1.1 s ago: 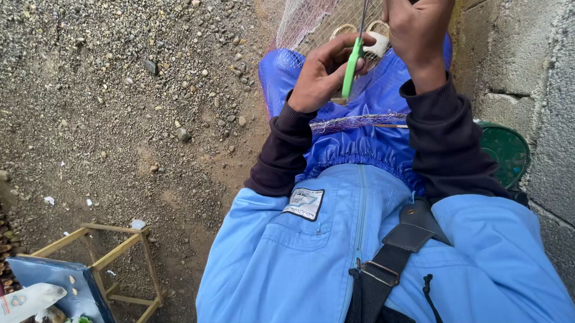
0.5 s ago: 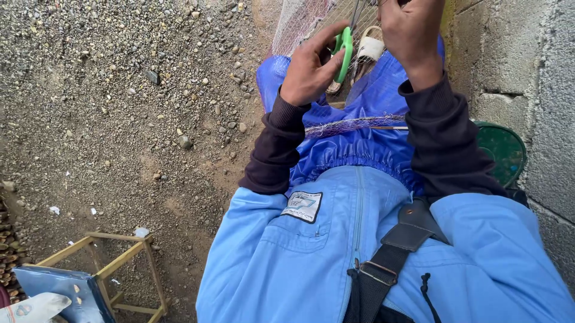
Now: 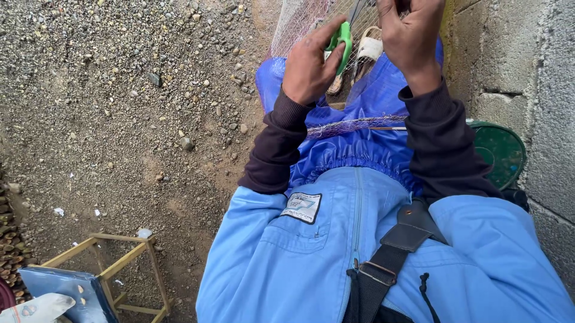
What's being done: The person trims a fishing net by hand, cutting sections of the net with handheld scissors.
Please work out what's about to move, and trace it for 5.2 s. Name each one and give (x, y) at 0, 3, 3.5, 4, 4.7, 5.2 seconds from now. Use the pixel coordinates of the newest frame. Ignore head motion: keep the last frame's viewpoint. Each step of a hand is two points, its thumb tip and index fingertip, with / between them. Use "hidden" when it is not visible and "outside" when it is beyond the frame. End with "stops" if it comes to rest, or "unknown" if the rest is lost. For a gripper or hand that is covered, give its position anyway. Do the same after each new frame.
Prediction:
green-handled scissors: (346, 30) (333, 18) stops
left hand: (343, 44)/(344, 16) (333, 29)/(331, 3) (334, 25)/(333, 0) (333, 27)/(334, 1) (332, 27)/(333, 2) (334, 31)/(335, 8)

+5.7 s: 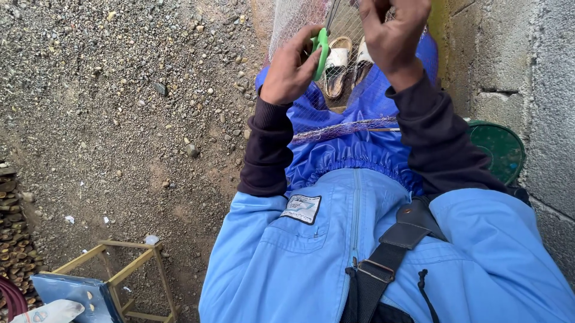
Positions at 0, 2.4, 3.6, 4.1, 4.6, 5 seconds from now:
green-handled scissors: (323, 36) (345, 39) (346, 26) (346, 28) (348, 32) (351, 25)
left hand: (322, 51)/(327, 34) (350, 50)/(359, 39) (351, 36)/(360, 26) (352, 38)/(362, 29) (353, 42)/(367, 33) (355, 36)/(367, 27)

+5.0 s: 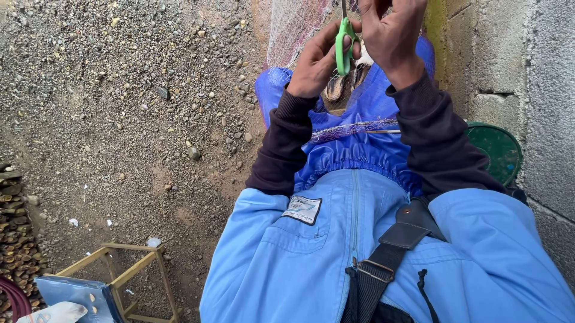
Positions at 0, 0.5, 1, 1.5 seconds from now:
green-handled scissors: (345, 28) (345, 25) (343, 29) (317, 29)
white and purple fishing net: (323, 20) (323, 18) (322, 21) (340, 28)
left hand: (348, 38)/(361, 29) (348, 36)/(362, 27) (347, 40)/(357, 33) (314, 44)/(316, 19)

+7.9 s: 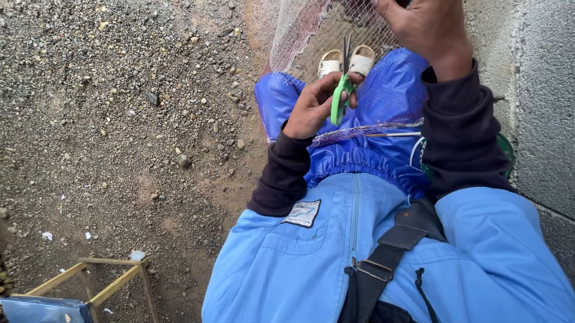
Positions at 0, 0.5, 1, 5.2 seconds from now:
green-handled scissors: (344, 81) (350, 89) (353, 95) (353, 57)
left hand: (348, 94)/(359, 80) (354, 99)/(364, 87) (356, 105)/(366, 93) (358, 69)/(364, 55)

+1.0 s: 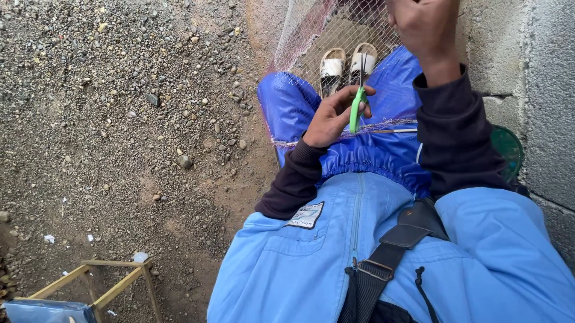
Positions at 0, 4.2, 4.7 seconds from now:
green-handled scissors: (360, 94) (361, 56) (352, 40)
left hand: (364, 104)/(373, 92) (366, 68)/(371, 54) (356, 49)/(363, 35)

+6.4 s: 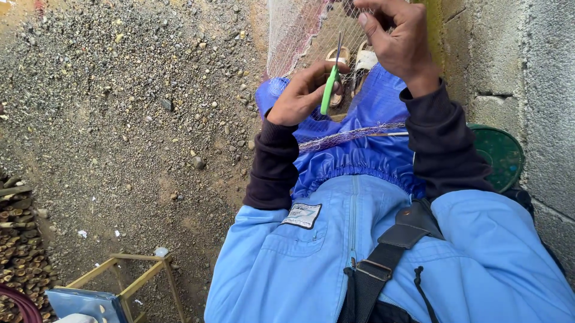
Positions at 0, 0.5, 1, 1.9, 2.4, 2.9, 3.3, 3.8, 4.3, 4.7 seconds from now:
green-handled scissors: (333, 74) (329, 81) (332, 81) (332, 69) (332, 61) (335, 53) (336, 46) stops
left hand: (337, 84)/(348, 68) (333, 91)/(342, 76) (336, 93)/(343, 78) (338, 81)/(345, 68) (338, 72)/(346, 57) (342, 65)/(350, 50) (342, 58)/(351, 43) stops
right hand: (361, 15)/(354, 7) (361, 30)/(356, 22) (365, 29)/(360, 21) (365, 34)/(363, 11) (360, 40)/(362, 12) (361, 40)/(362, 12) stops

